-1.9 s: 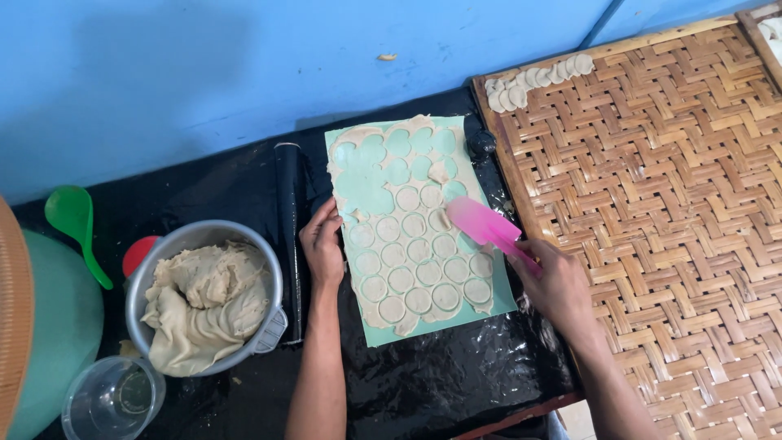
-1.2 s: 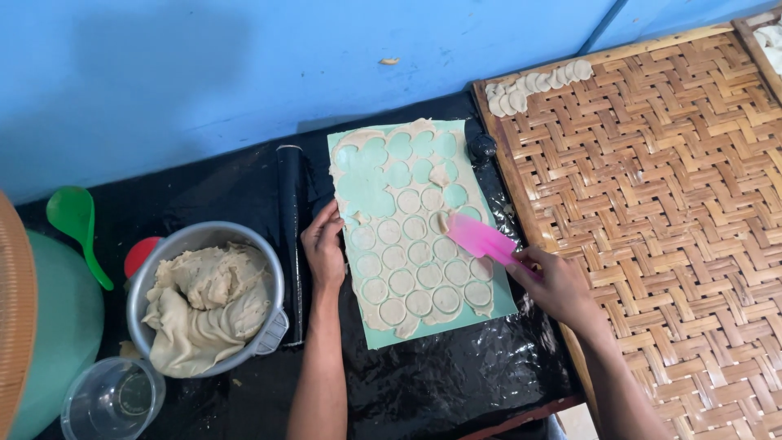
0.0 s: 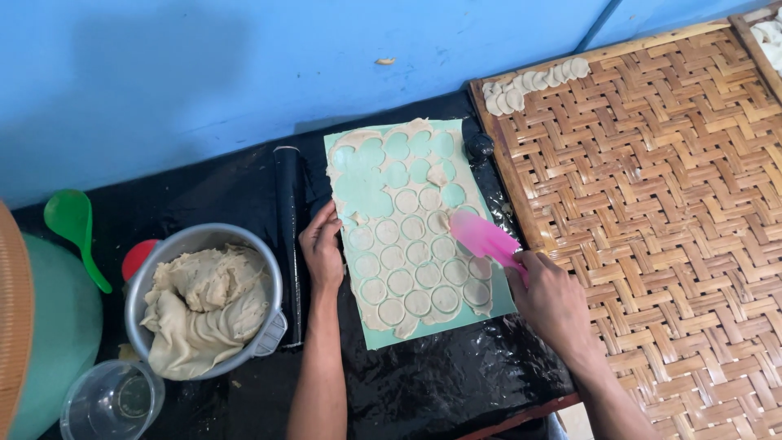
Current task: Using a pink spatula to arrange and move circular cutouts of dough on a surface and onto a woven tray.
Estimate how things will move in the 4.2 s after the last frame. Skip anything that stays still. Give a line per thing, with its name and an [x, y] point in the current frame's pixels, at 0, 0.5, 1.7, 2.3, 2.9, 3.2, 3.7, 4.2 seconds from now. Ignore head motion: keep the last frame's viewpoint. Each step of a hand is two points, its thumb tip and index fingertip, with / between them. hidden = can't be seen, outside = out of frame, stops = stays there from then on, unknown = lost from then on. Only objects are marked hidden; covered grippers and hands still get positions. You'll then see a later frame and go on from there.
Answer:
pink spatula: [489, 241] [481, 239] [564, 114] [484, 210] [481, 210] [480, 205] [480, 219] [507, 205]
round dough cutout: [439, 222] [438, 223] [541, 91] [529, 96] stops
right hand: [507, 269]/[520, 266] [499, 263]/[508, 256] [573, 145]/[584, 140] [504, 240]/[514, 230] [502, 235]/[510, 225] [503, 230]/[509, 219] [501, 246]/[511, 241] [524, 236]/[536, 236]

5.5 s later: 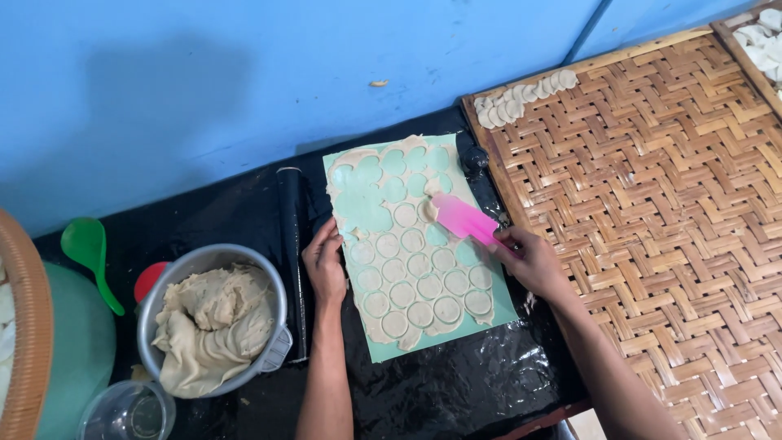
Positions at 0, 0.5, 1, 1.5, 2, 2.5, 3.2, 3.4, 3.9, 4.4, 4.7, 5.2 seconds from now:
pink spatula: [469, 221] [465, 218] [536, 154] [561, 121] [504, 176] [464, 244] [447, 248] [447, 242] [564, 140] [572, 120] [586, 112] [453, 222]
round dough cutout: [429, 210] [430, 201] [508, 131] [538, 97] [525, 102] [525, 102] [525, 102] [525, 102] hidden hidden hidden hidden
round dough cutout: [413, 241] [413, 241] [413, 241] [413, 241] [413, 241] [413, 241] [410, 238] [408, 226] [538, 115] [539, 99] stops
right hand: [492, 248]/[498, 240] [496, 248]/[492, 250] [548, 190]/[548, 190] [567, 146]/[578, 146] [526, 208]/[535, 200] [488, 270]/[495, 260] [475, 275]/[479, 271] [479, 272]/[475, 272] [571, 177]/[573, 176] [577, 146]/[586, 147] [592, 147]/[602, 140] [476, 251]/[483, 240]

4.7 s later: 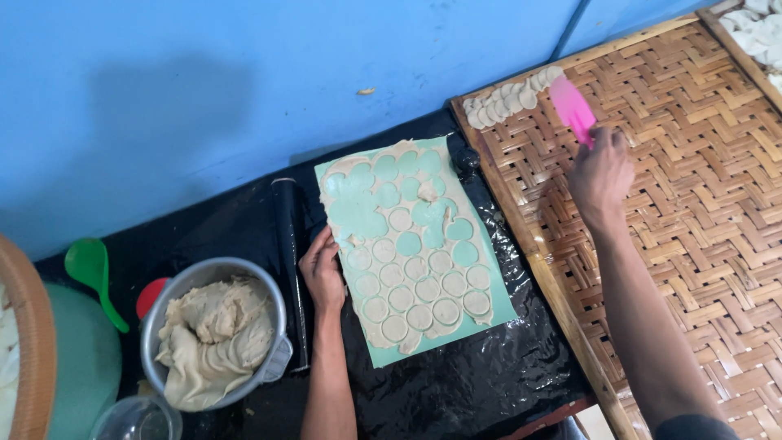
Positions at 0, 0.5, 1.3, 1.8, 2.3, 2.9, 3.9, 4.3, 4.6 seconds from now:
pink spatula: [574, 111] [445, 228] [456, 227] [444, 224] [446, 230] [436, 231] [573, 111] [578, 110] [551, 134]
round dough cutout: [400, 219] [400, 219] [400, 219] [400, 219] [400, 219] [399, 218] [550, 83] [537, 93] [537, 93]
right hand: [583, 146]/[592, 138] [469, 257]/[477, 245] [481, 258]/[487, 249] [467, 254]/[472, 244] [470, 259]/[478, 249] [464, 259]/[463, 259] [577, 140]/[585, 141] [586, 140]/[598, 133] [564, 170]/[573, 160]

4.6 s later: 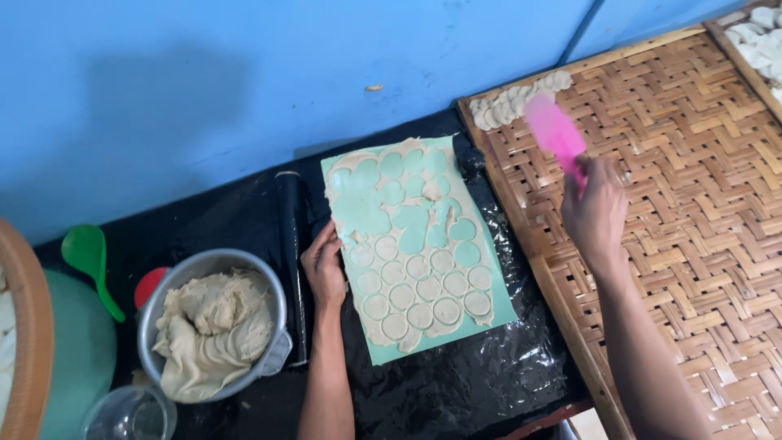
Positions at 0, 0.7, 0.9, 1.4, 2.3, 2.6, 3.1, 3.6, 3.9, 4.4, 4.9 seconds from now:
pink spatula: [558, 137] [431, 253] [431, 255] [430, 272] [434, 256] [427, 252] [428, 255] [444, 236] [536, 166] [587, 108] [604, 107]
round dough cutout: [386, 248] [386, 248] [386, 248] [386, 248] [386, 248] [386, 248] [385, 248] [409, 221] [501, 140] [563, 81] [556, 85]
right hand: [571, 173]/[580, 163] [460, 284]/[465, 269] [461, 285]/[465, 271] [463, 300]/[463, 288] [461, 288]/[469, 276] [455, 283]/[460, 271] [457, 282]/[460, 268] [475, 266]/[472, 266] [554, 203]/[552, 202] [591, 133]/[597, 136] [610, 145]/[622, 134]

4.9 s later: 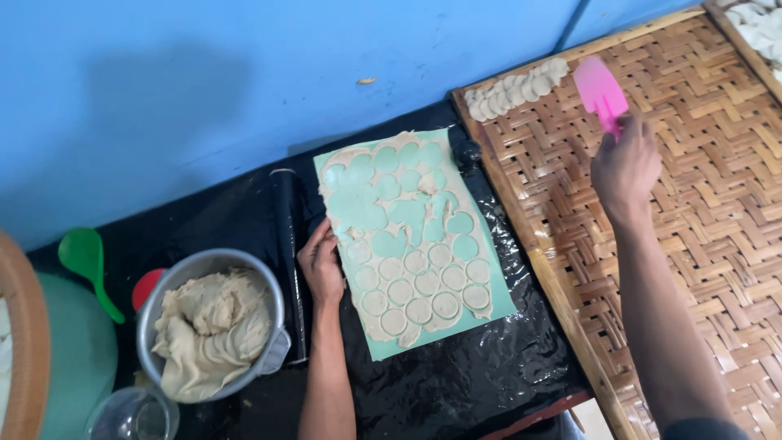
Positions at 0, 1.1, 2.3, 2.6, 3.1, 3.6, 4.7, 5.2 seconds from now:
pink spatula: [602, 95] [409, 262] [410, 262] [410, 261] [399, 258] [417, 246] [603, 98] [459, 221]
round dough cutout: [359, 251] [359, 251] [359, 251] [359, 251] [359, 251] [378, 231] [552, 77] [552, 77]
left hand: [332, 238]/[333, 216] [330, 238]/[330, 217] [328, 237]/[327, 218] [326, 234]/[328, 218] [327, 232]/[330, 215] [330, 234]/[334, 216] [332, 235]/[335, 215] [295, 238]/[326, 213]
right hand: [609, 134]/[621, 122] [441, 289]/[441, 277] [438, 293]/[446, 280] [437, 291]/[444, 279] [429, 286]/[433, 272] [448, 279]/[444, 277] [614, 127]/[624, 122] [485, 255]/[491, 242]

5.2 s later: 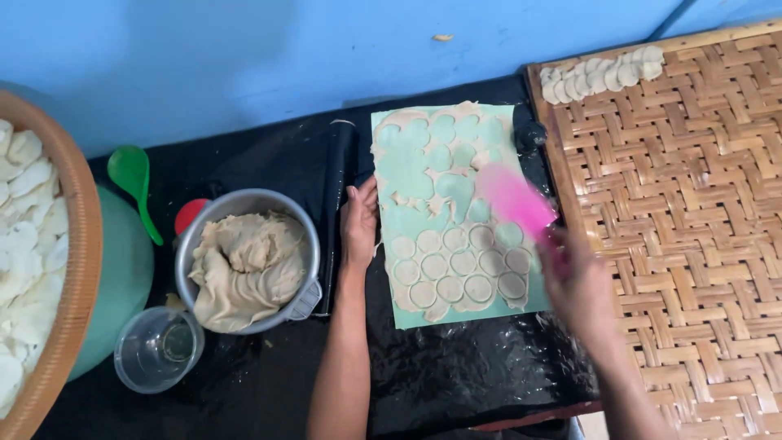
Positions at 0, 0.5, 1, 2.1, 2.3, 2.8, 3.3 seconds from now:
pink spatula: [519, 207] [428, 262] [408, 261] [513, 220] [474, 238] [458, 250] [454, 252]
left hand: [348, 192]/[381, 173] [313, 184]/[375, 169] [303, 190]/[366, 174] [365, 201]/[380, 191] [357, 202]/[379, 190] stops
right hand: [541, 247]/[550, 235] [455, 301]/[461, 285] [430, 298]/[434, 293] [541, 262]/[541, 245] [506, 269]/[506, 250] [489, 281]/[493, 262] [483, 285]/[486, 268]

